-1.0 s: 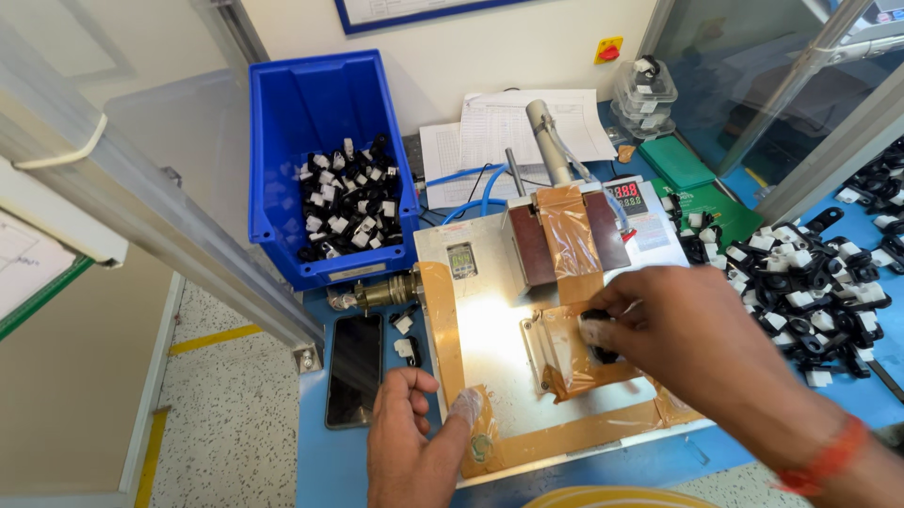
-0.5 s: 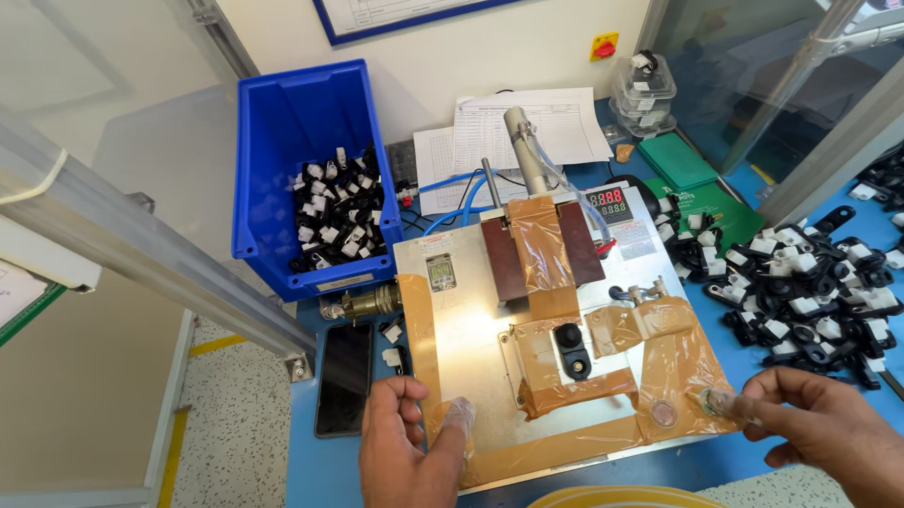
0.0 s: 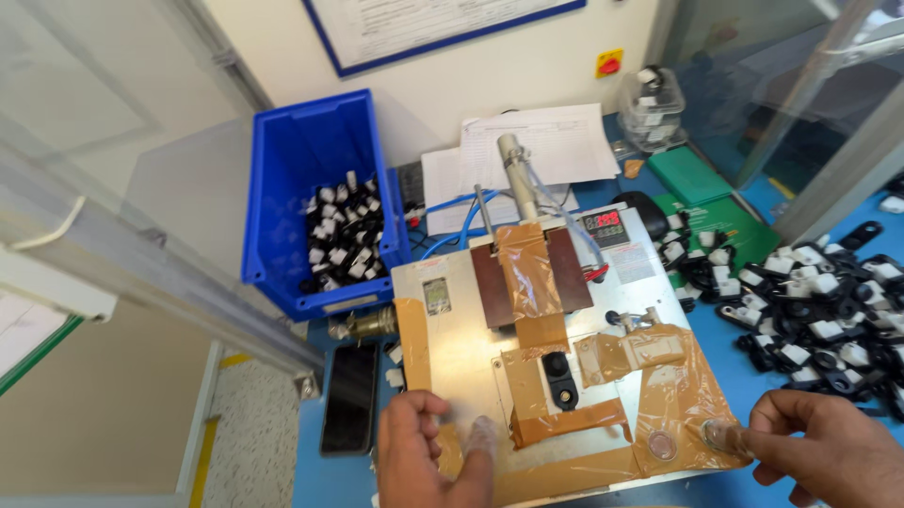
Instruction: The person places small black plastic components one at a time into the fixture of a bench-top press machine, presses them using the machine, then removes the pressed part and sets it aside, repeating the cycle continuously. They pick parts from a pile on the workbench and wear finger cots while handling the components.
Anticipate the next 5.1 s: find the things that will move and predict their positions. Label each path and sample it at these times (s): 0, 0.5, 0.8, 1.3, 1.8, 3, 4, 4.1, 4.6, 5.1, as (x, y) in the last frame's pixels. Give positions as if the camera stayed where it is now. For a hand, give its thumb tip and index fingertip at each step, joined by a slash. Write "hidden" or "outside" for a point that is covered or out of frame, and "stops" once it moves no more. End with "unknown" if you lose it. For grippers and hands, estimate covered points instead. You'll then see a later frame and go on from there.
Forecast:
black plastic component with white connector: hidden hidden hidden hidden hidden hidden (794, 426) (802, 441) (874, 461) (839, 410)
left hand: (487, 428)/(439, 406) (508, 446)/(460, 414) (519, 448)/(471, 416) (558, 372)/(499, 345) (552, 367)/(486, 350) (546, 374)/(497, 343) (540, 408)/(507, 384) (543, 407)/(510, 382) (523, 410)/(496, 381) (528, 408)/(501, 374)
right hand: (717, 433)/(772, 451) (712, 431)/(763, 448) (714, 436)/(768, 459) (749, 414)/(788, 444) (761, 410)/(780, 426) (719, 354)/(720, 331) (825, 444)/(791, 394) (846, 457)/(795, 415) (801, 456)/(832, 450) (756, 426)/(822, 405)

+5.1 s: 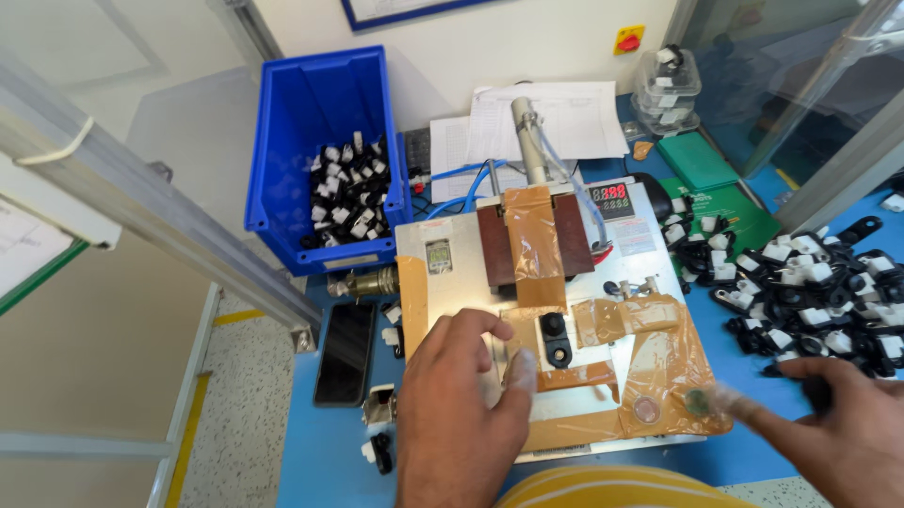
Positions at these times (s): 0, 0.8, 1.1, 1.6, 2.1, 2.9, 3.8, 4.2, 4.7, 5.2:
black plastic component with white connector: (555, 340) (486, 301) (449, 280) hidden hidden hidden hidden hidden hidden hidden
black plastic component with white connector: (816, 392) (746, 475) (570, 349) (553, 339) stops
left hand: (525, 362)/(501, 328) (559, 347)/(547, 323) (435, 308)/(415, 285) (346, 244)/(322, 250) (394, 323)/(377, 289) (526, 376)/(514, 333) (550, 329)/(507, 321) (549, 326)/(506, 328) (540, 333)/(505, 328) (541, 333)/(513, 321)
right hand: (736, 404)/(801, 389) (749, 459)/(748, 427) (597, 354)/(610, 340) (568, 339)/(582, 318) (742, 418)/(765, 432) (699, 411)/(743, 422) (748, 386)/(778, 400) (742, 373)/(755, 385) (658, 293)/(675, 287) (676, 308)/(680, 300)

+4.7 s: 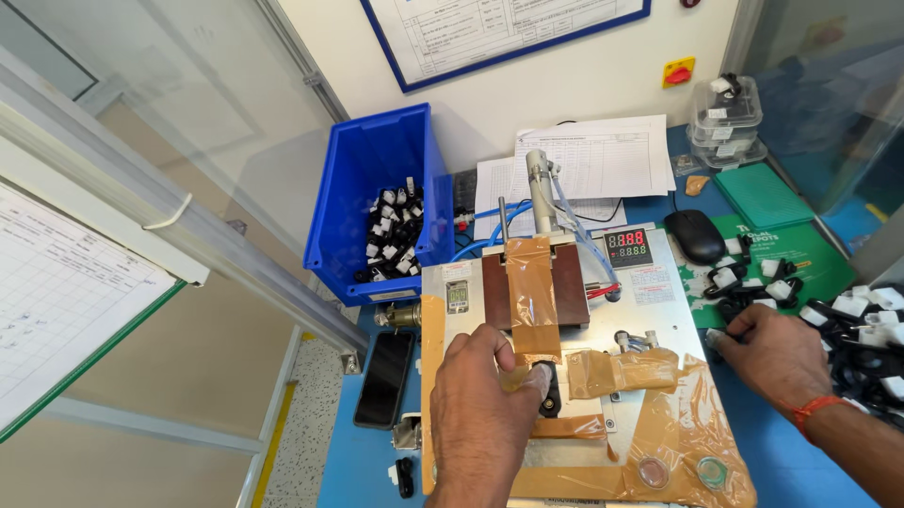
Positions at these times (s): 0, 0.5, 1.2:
black plastic component with white connector: hidden (729, 368) (792, 464)
left hand: (540, 380)/(502, 372) (539, 379)/(511, 366) (543, 402)/(521, 365)
right hand: (714, 341)/(738, 336) (733, 360)/(741, 351) (737, 473)/(794, 470)

